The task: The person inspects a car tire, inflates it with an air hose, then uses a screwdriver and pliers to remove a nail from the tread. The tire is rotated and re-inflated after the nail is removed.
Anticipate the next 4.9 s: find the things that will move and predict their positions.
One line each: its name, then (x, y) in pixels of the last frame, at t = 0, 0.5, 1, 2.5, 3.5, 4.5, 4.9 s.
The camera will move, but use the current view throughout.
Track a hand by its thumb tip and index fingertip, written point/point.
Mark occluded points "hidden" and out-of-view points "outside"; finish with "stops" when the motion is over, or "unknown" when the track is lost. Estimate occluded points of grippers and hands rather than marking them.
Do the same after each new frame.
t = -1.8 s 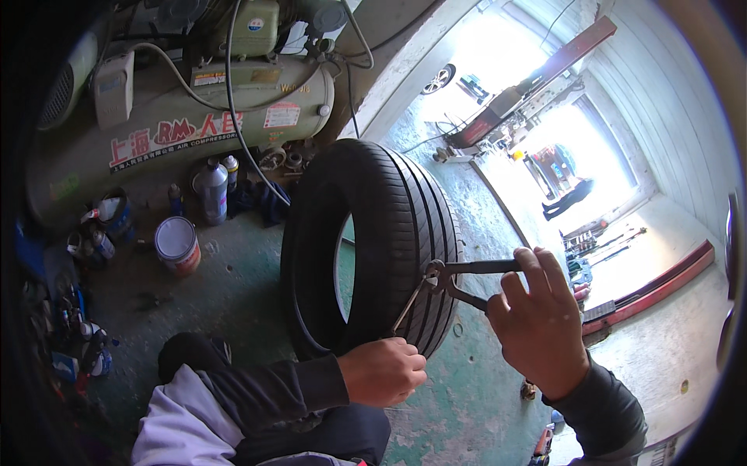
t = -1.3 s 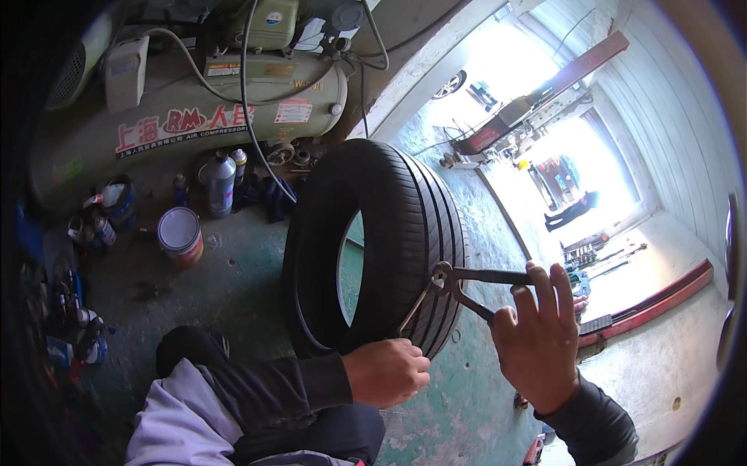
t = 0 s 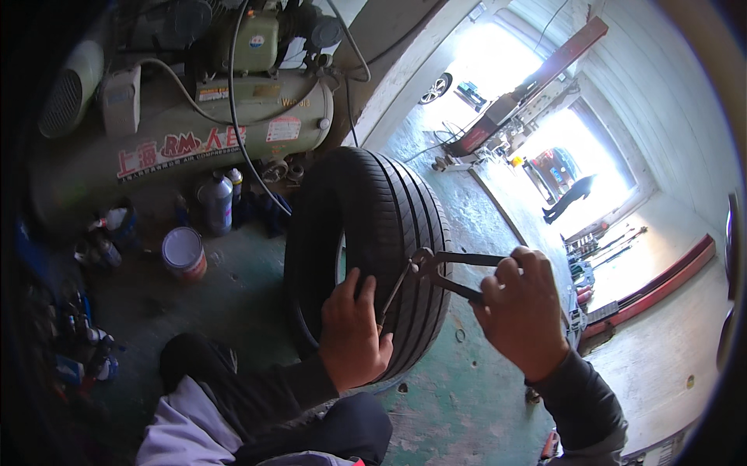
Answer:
black car tire: (368, 262) (369, 270) (371, 295) (356, 313) (356, 317) (355, 308) (361, 305)
yellow-handled screwdriver: (385, 312) (373, 306) (341, 345) (320, 271) (332, 281) (337, 275) (363, 264)
metal pincers: (455, 271) (451, 303) (446, 337) (448, 256) (452, 261) (450, 253) (459, 245)
left hand: (384, 334)/(371, 280) (377, 323)/(338, 278) (348, 364)/(325, 308) (306, 290)/(302, 267) (318, 299)/(316, 275) (328, 287)/(313, 274) (346, 268)/(331, 265)
right hand: (489, 294)/(501, 294) (442, 308)/(430, 319) (426, 341)/(411, 351) (409, 283)/(433, 275) (412, 286)/(437, 276) (408, 284)/(431, 275) (420, 270)/(436, 269)

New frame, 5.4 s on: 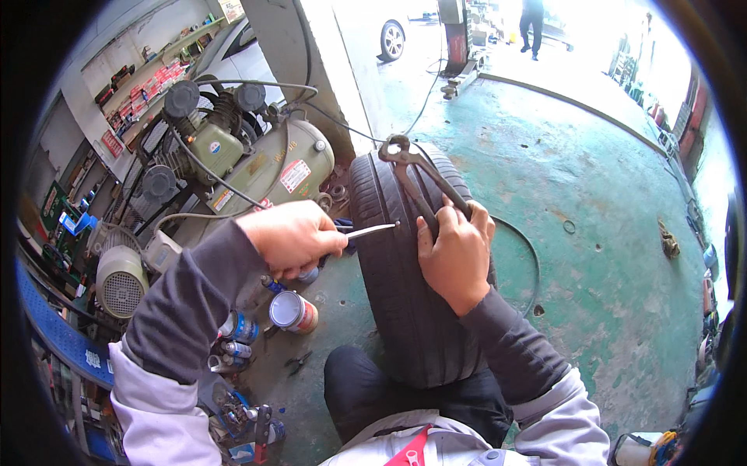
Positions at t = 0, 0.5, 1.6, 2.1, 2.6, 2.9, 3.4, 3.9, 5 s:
black car tire: (418, 266) (416, 269) (424, 249) (424, 249) (447, 232) (451, 251) (432, 253) (435, 266) (429, 262)
yellow-handled screwdriver: (348, 235) (360, 240) (343, 241) (386, 229) (410, 249) (483, 256) (441, 250) (451, 287) (438, 282)
metal pincers: (418, 177) (414, 183) (533, 362) (526, 371) stops
left hand: (343, 246)/(326, 263) (337, 259)/(331, 258) (330, 260)/(314, 260) (378, 253)/(363, 247) (415, 181)/(409, 160) (471, 180)/(465, 159) (434, 215)/(429, 179) (443, 215)/(449, 179) (443, 206)/(448, 175)
right hand: (423, 221)/(442, 213) (419, 228)/(439, 224) (527, 357)/(536, 364) (395, 225)/(367, 265) (401, 246)/(387, 260) (490, 258)/(482, 264) (444, 261)/(451, 254) (436, 314)/(455, 297) (449, 274)/(436, 291)

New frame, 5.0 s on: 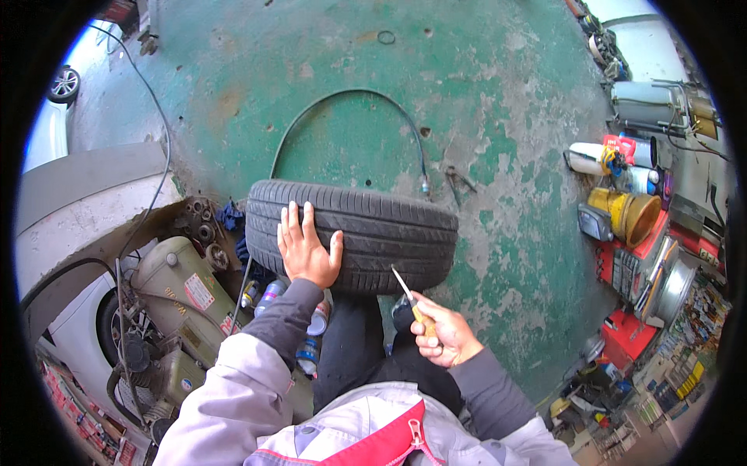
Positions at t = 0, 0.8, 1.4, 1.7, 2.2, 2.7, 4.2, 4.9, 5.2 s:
yellow-handled screwdriver: (413, 302) (403, 294) (388, 297) (376, 295) (416, 285) (401, 290) (411, 219) (420, 201) (421, 203)
left hand: (338, 234)/(306, 205) (332, 245)/(303, 216) (311, 221)/(283, 194) (303, 218)/(277, 193) (315, 224)/(289, 200) (310, 215)/(284, 193) (307, 250)/(279, 224) (287, 248)/(252, 248) (366, 290)/(344, 301)
right hand: (420, 305)/(410, 295) (412, 310)/(411, 294) (384, 306)/(391, 301) (373, 303)/(380, 305) (425, 296)/(435, 293) (398, 301)/(413, 302) (395, 228)/(411, 239) (407, 221)/(421, 224) (405, 219)/(420, 223)

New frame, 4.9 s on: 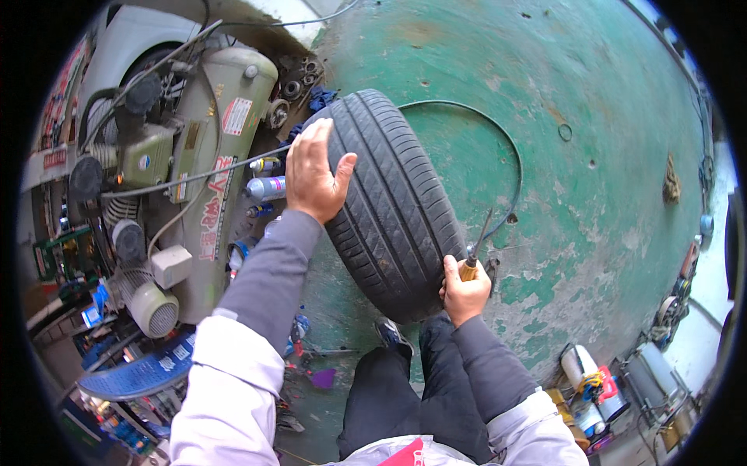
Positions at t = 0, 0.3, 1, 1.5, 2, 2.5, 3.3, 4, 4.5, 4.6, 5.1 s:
black car tire: (388, 204) (381, 214) (381, 236) (385, 228) (385, 224) (380, 214) (378, 197) (376, 193) stops
yellow-handled screwdriver: (473, 256) (464, 265) (410, 330) (407, 340) (392, 343) (341, 321) (350, 283) (336, 274) (342, 269) (343, 269) (349, 275)
left hand: (350, 163)/(327, 129) (358, 266)/(330, 253) (388, 279)/(350, 261) (403, 270)/(359, 251) (409, 271)/(366, 252) (410, 273)/(369, 259) (395, 262)/(362, 249) (390, 272)/(355, 257) (399, 279)/(363, 262) (402, 281)/(366, 264) (396, 267)/(363, 253)
right hand: (446, 257)/(452, 272) (449, 255)/(454, 270) (426, 320)/(441, 316) (435, 331)/(441, 308) (435, 322)/(441, 297) (413, 311)/(425, 298) (400, 290)/(407, 272) (376, 280)/(375, 296) (382, 296)/(394, 281) (384, 299)/(398, 282) (388, 275)/(385, 289)

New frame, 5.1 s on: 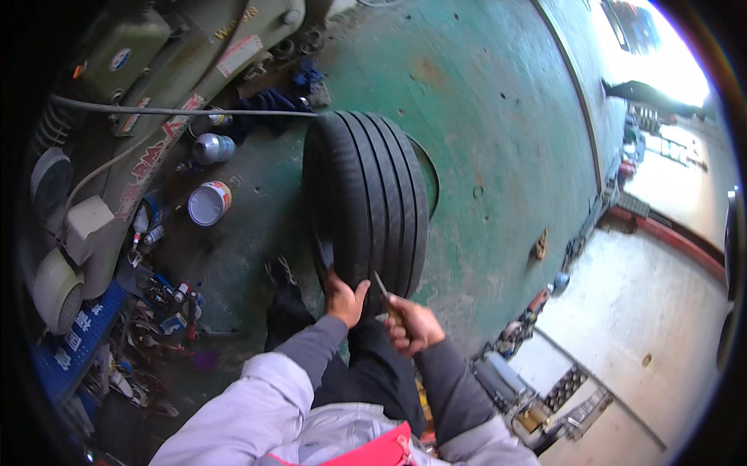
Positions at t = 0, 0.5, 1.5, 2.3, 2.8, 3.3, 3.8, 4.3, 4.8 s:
black car tire: (365, 212) (367, 225) (392, 238) (280, 283) (252, 278) (238, 291) (250, 280) (218, 178) (199, 190)
yellow-handled screwdriver: (389, 301) (375, 295) (306, 259) (207, 314) stops
left hand: (365, 281)/(332, 261) (354, 282)/(319, 262) (327, 249)/(298, 234) (213, 344)/(218, 327) (215, 314)/(224, 293) (228, 307)/(241, 288) (231, 301)/(239, 282) (213, 303)/(226, 285) (201, 320)/(206, 306)
right hand: (392, 297)/(389, 307) (370, 301)/(367, 308) (395, 259)/(387, 252) (374, 255)/(339, 240) (331, 265)/(290, 261) (328, 253)/(287, 245) (348, 258)/(304, 237) (325, 240)/(319, 223) (429, 181)/(435, 180)

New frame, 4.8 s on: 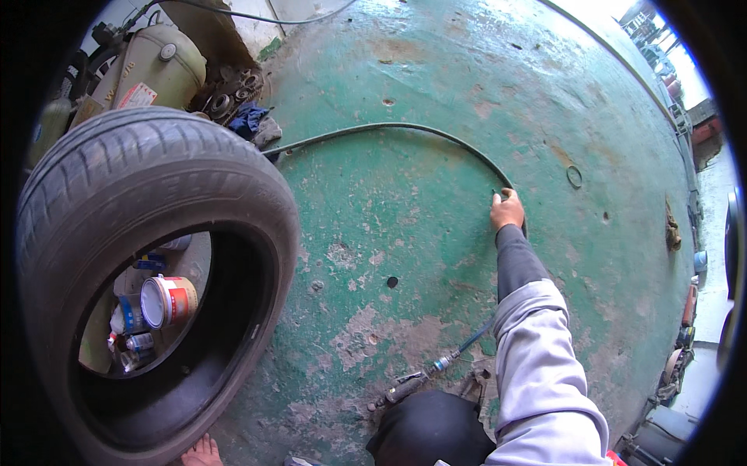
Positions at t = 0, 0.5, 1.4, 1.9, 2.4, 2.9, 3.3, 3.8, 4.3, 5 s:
black car tire: (158, 285) (148, 271) hidden (84, 432) (108, 389) (114, 378) (92, 413) (119, 369) (102, 368) (94, 397)
small nail: (495, 192) (473, 201) outside outside hidden hidden hidden hidden hidden hidden
air hose with pneumatic tool: (479, 154) (479, 154) (479, 154) (479, 154) (479, 154) (479, 154) (479, 154) (479, 154) (482, 149) (372, 235)
left hand: (178, 445)/(189, 431) (181, 443)/(194, 435) outside outside (168, 464)/(171, 463) (168, 435)/(173, 432) (126, 434)/(105, 407) (111, 457)/(85, 404) unknown
right hand: (496, 195)/(504, 192) (461, 204)/(466, 204) unknown

